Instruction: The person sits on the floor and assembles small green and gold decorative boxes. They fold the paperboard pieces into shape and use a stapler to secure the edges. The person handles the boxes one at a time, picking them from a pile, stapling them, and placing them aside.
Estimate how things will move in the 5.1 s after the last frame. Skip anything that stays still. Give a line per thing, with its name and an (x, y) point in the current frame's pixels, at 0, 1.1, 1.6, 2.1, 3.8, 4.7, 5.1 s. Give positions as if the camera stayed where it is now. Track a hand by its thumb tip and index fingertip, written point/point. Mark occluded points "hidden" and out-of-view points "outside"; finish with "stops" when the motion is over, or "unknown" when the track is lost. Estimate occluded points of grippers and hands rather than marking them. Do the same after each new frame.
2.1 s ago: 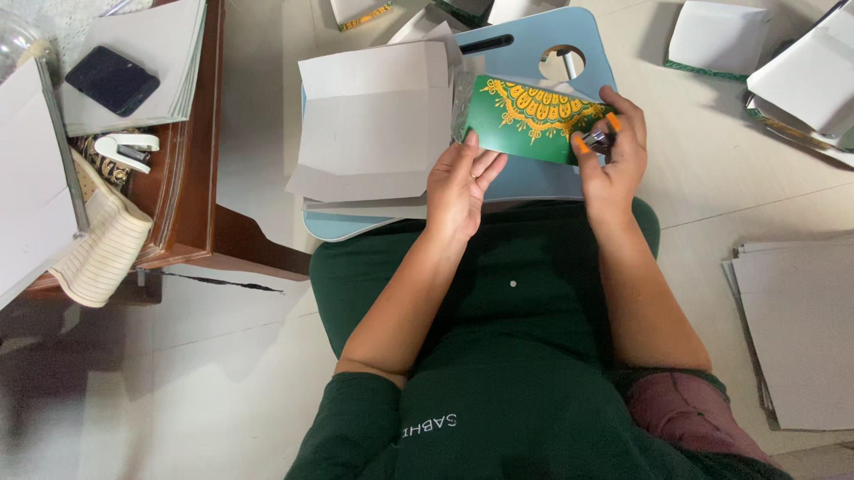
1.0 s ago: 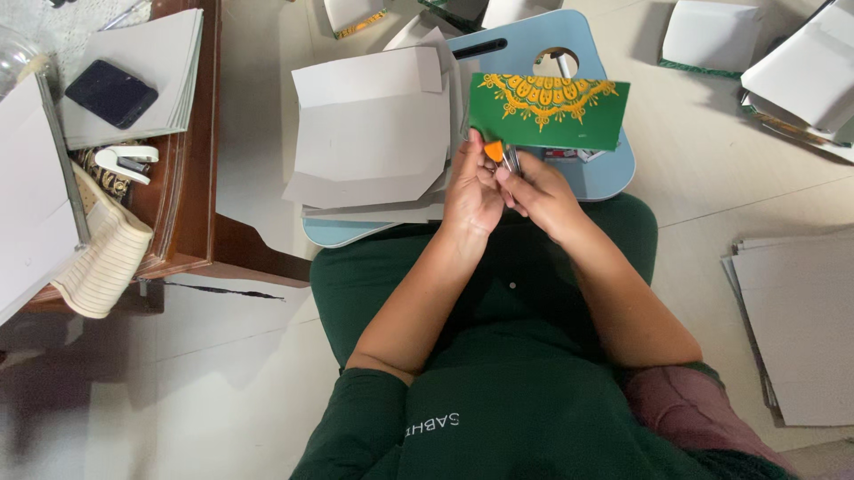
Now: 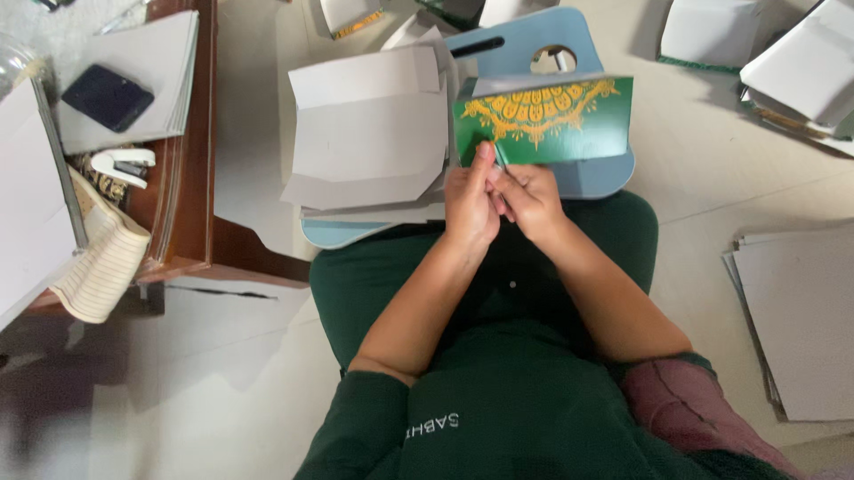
green and gold paperboard box: (544, 117) (540, 107) (496, 179) hidden hidden hidden hidden
green and gold paperboard box: (368, 129) (368, 129) (368, 129) (368, 129) hidden (371, 135) (375, 61)
orange and metal stapler: (495, 157) (647, 37) (552, 101) hidden (508, 120) stops
left hand: (477, 148)/(494, 174) (427, 140)/(418, 113) (353, 158)/(365, 122) (343, 143)/(326, 125) unknown
right hand: (494, 169)/(487, 189) (619, 90)/(646, 60) (560, 145)/(552, 121) outside (507, 56)/outside (507, 9)/(486, 11) (491, 65)/(486, 59)

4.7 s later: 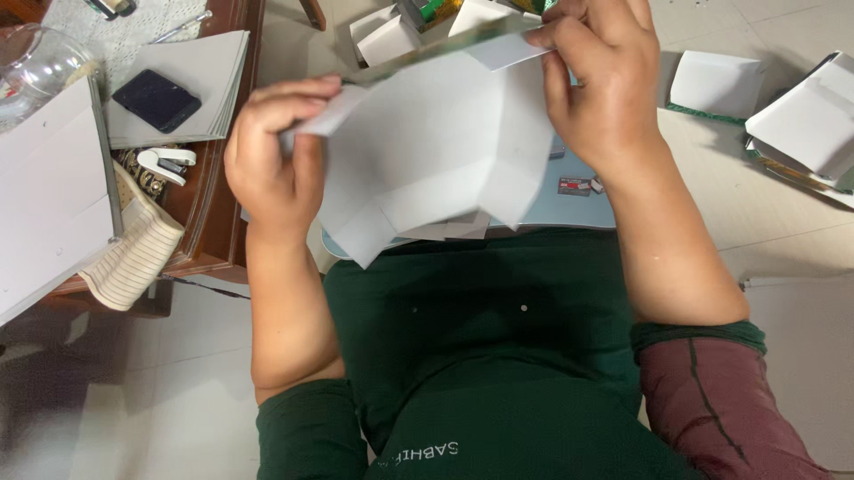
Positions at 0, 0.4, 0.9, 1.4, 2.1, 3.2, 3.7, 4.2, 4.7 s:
green and gold paperboard box: (430, 140) (431, 77) (411, 148) (426, 152) (412, 148) (419, 148) (428, 151) (430, 153) (435, 146)
orange and metal stapler: (536, 144) (536, 144) (536, 144) (536, 144) (536, 144) (474, 175) (473, 170) (474, 181) (488, 198)
left hand: (317, 105)/(308, 102) (452, 174)/(452, 151) (441, 146)/(440, 129) (436, 164)/(451, 150) (426, 166)/(419, 149) (442, 163)/(434, 156) (444, 172)/(451, 164) (463, 166)/(465, 177) (441, 159)/(456, 143)
right hand: (557, 42)/(540, 41) (533, 90)/(531, 84) (493, 182)/(501, 132) (510, 187)/(488, 153) (541, 146)/(550, 84) (469, 189)/(460, 189) (470, 178)/(466, 188) (471, 184)/(468, 206) (486, 211)/(475, 202)

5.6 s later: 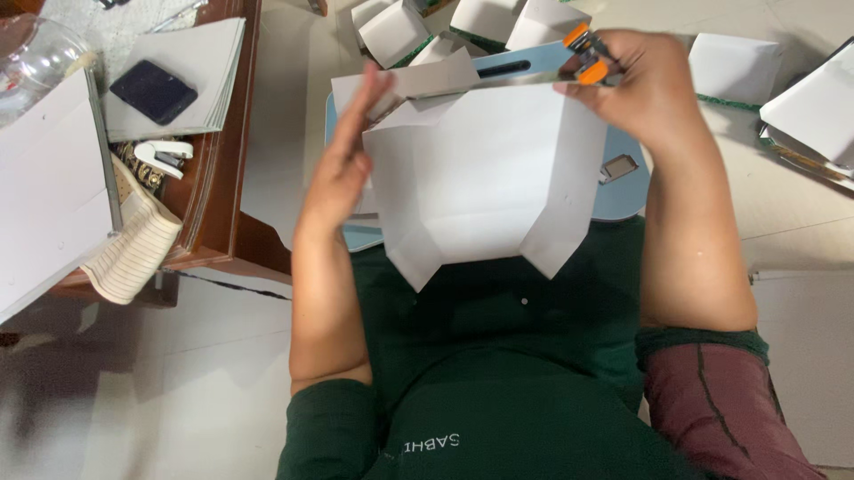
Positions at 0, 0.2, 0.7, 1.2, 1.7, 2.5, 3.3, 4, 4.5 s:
green and gold paperboard box: (480, 173) (490, 164) (494, 76) (501, 86) (526, 76) (512, 115) (527, 96) (515, 149) (442, 127)
orange and metal stapler: (591, 59) (581, 63) (521, 158) (505, 158) (497, 138) (476, 161) (575, 139) (625, 129) (582, 170)
left hand: (372, 144)/(368, 72) (419, 150)/(408, 80) (433, 160)/(404, 87) (476, 182)/(439, 107) (453, 189)/(450, 167) (463, 151)/(478, 166) (520, 165)/(519, 136) (445, 150)/(419, 85) (442, 134)/(447, 61)
right hand: (566, 90)/(576, 79) (563, 88)/(574, 80) (536, 177)/(522, 171) (512, 145)/(483, 169) (501, 138)/(484, 150) (478, 167)/(476, 190) (581, 117)/(597, 94) (590, 134)/(603, 120) (569, 158)/(584, 98)

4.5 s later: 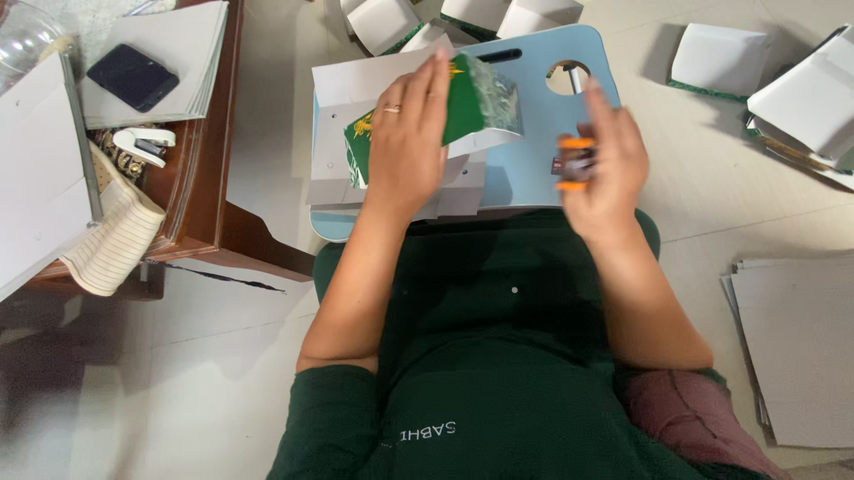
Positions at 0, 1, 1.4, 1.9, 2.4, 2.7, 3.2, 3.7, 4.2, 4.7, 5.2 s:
green and gold paperboard box: (434, 120) (449, 127) (449, 130) (458, 143) (458, 141) (449, 145) (456, 132) (515, 116) (512, 127) (505, 102) (511, 106)
orange and metal stapler: (575, 164) (529, 196) (508, 182) (494, 165) (492, 182) (488, 173) (526, 169) (600, 119) (606, 101) (505, 179) (502, 177)
left hand: (434, 127)/(439, 52) (455, 147)/(459, 140) (449, 150)/(452, 142) (458, 161)/(466, 155) (482, 169)/(493, 189) (486, 164)/(491, 180) (465, 142)/(487, 139) (419, 174)/(399, 104) (459, 173)/(454, 100) (459, 179)/(461, 129) (459, 182)/(465, 140)
right hand: (562, 152)/(578, 91) (534, 171)/(533, 140) (503, 199)/(498, 191) (495, 171)/(484, 180) (492, 185)/(490, 202) (491, 181)/(488, 203) (519, 189)/(534, 145) (592, 120)/(593, 96) (589, 123)/(625, 87) (508, 183)/(486, 198) (506, 174)/(483, 188)

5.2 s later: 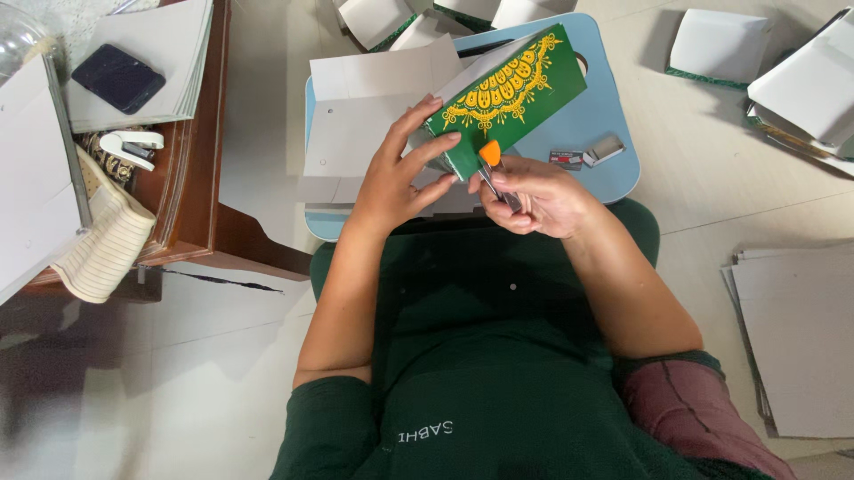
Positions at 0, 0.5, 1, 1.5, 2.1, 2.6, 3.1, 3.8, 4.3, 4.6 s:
green and gold paperboard box: (504, 100) (512, 92) (512, 105) (508, 111) (507, 119) (514, 114) (512, 98) (519, 97) (543, 107) (541, 108)
orange and metal stapler: (496, 173) (498, 164) (479, 172) (473, 164) (508, 183) (510, 167) (496, 173) (484, 165) stops
left hand: (453, 179)/(458, 137) (450, 180)/(421, 152) (473, 168)/(482, 173) (463, 153)/(476, 161) (469, 148)/(496, 140) (484, 151)/(485, 143) (453, 146)/(469, 138) (454, 150)/(474, 141) (473, 159)/(489, 155) (477, 162)/(480, 175)
right hand: (500, 171)/(478, 186) (494, 165)/(482, 178) (479, 185)/(475, 191) (472, 175)/(472, 193) (507, 199)/(493, 206) (510, 191)/(501, 181) (500, 199)/(493, 202) (487, 189)/(485, 192) (489, 191)/(489, 189) (488, 181)/(491, 189)

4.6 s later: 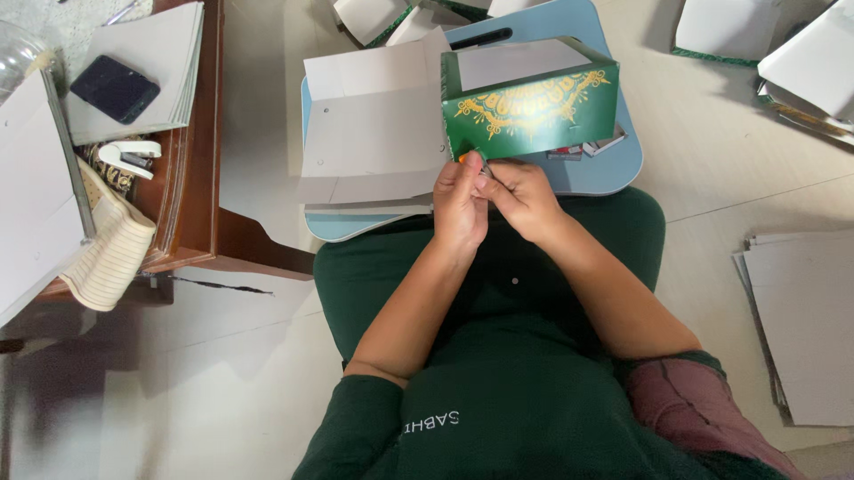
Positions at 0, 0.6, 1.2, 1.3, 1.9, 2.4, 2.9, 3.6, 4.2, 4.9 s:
green and gold paperboard box: (530, 101) (499, 111) (523, 156) (543, 199) hidden hidden hidden hidden hidden hidden
green and gold paperboard box: (375, 123) (375, 123) (375, 123) (375, 123) (375, 123) (375, 123) (377, 126) (481, 134) outside (448, 46)
orange and metal stapler: (478, 165) (518, 202) (607, 113) (598, 116) (522, 93) (482, 81) (458, 65) (573, 63) (564, 85) (529, 146)
left hand: (468, 159)/(473, 172) (443, 138)/(463, 131) (426, 248)/(445, 237) (362, 220)/(375, 232) (332, 166)/(346, 167) (430, 181)/(423, 170) (457, 193)/(448, 174) (422, 63)/(419, 51) (522, 84)/(513, 67) (414, 77)/(415, 64)
right hand: (479, 178)/(483, 186) (500, 225)/(503, 189) (606, 139)/(596, 101) (608, 143)/(584, 109) outside (475, 95)/(491, 85) (455, 79)/(459, 68) (540, 73)/(548, 64) (572, 63)/(577, 34) (512, 98)/(514, 72)

